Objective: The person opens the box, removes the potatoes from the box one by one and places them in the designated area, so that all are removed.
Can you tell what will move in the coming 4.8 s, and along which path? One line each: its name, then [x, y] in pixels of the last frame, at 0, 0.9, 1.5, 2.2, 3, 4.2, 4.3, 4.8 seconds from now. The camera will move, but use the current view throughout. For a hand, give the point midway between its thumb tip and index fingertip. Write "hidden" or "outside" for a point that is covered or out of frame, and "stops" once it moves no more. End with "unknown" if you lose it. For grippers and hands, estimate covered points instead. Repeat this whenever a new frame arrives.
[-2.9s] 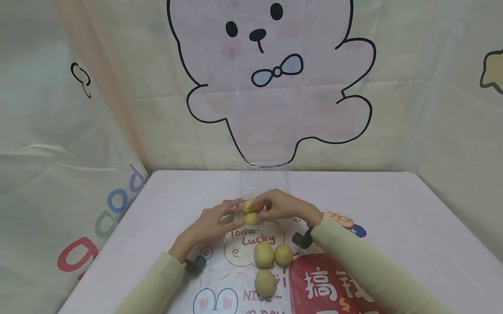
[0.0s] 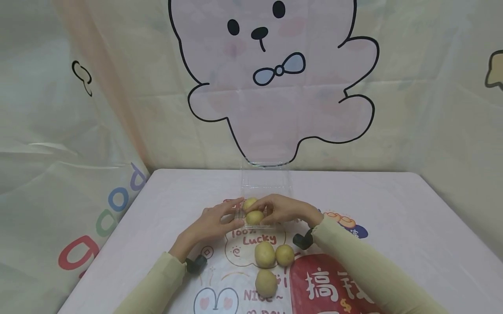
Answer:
small yellow potato: [255, 217] [259, 215] [261, 215] [264, 214] [267, 213] [274, 219] [275, 219] [278, 224]
right hand: [257, 220] [261, 218] [263, 217] [266, 216] [269, 216] [277, 222] [277, 222] [282, 226]

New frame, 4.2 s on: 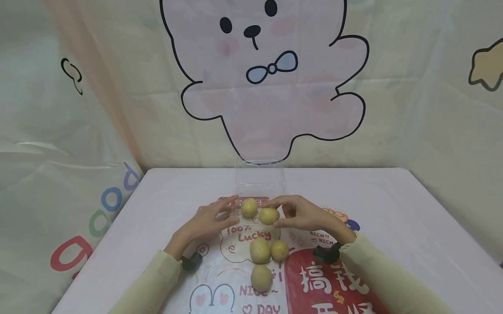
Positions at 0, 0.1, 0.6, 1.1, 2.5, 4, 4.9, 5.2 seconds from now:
small yellow potato: [269, 215] [269, 216] [273, 220] [276, 224] [282, 242] [284, 268] stops
right hand: [271, 218] [271, 218] [276, 222] [280, 227] [284, 243] [287, 271] stops

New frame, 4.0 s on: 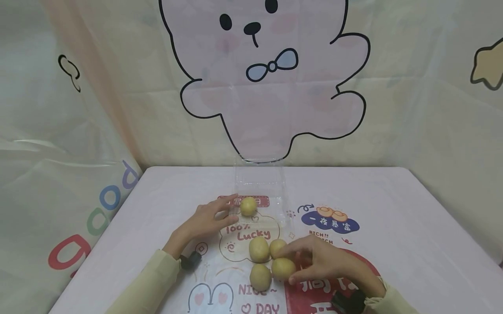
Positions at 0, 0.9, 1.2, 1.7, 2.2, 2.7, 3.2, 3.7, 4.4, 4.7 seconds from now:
right hand: [287, 270] [285, 273] [285, 273] [285, 272] [286, 271] [288, 270] [288, 268] [288, 263] [288, 254] [288, 251]

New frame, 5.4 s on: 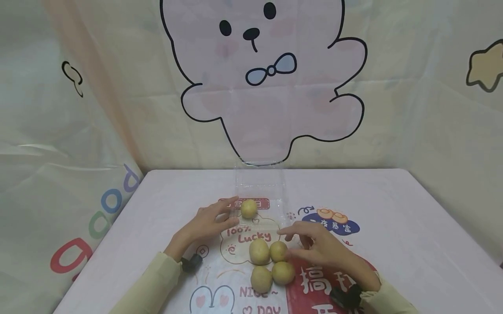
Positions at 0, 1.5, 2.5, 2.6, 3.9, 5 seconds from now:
right hand: [285, 245] [275, 218] [272, 202] [271, 200] [258, 201] [251, 202]

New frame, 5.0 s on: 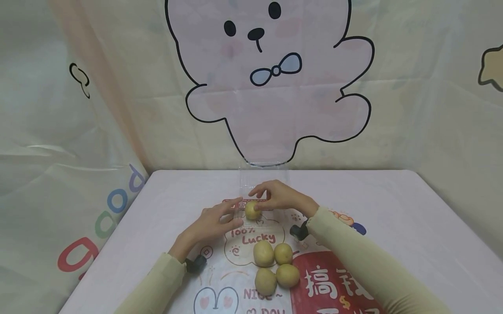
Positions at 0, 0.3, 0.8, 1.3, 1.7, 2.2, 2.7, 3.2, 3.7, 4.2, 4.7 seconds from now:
right hand: [255, 203] [254, 205] [252, 208] [252, 211] [251, 214] [250, 217] [251, 218] [253, 218] [256, 216] [258, 215] [261, 214]

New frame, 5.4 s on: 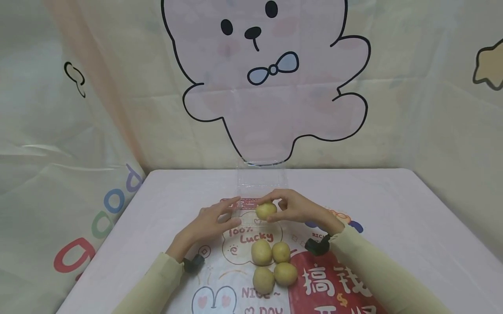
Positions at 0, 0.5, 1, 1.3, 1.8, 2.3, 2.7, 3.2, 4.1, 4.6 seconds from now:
small yellow potato: [266, 211] [271, 213] [275, 215] [278, 217] [282, 220] [290, 225] [295, 229] [300, 233] [303, 248] [302, 258]
right hand: [265, 214] [269, 216] [274, 217] [279, 219] [282, 222] [291, 228] [297, 231] [301, 235] [304, 250] [303, 261]

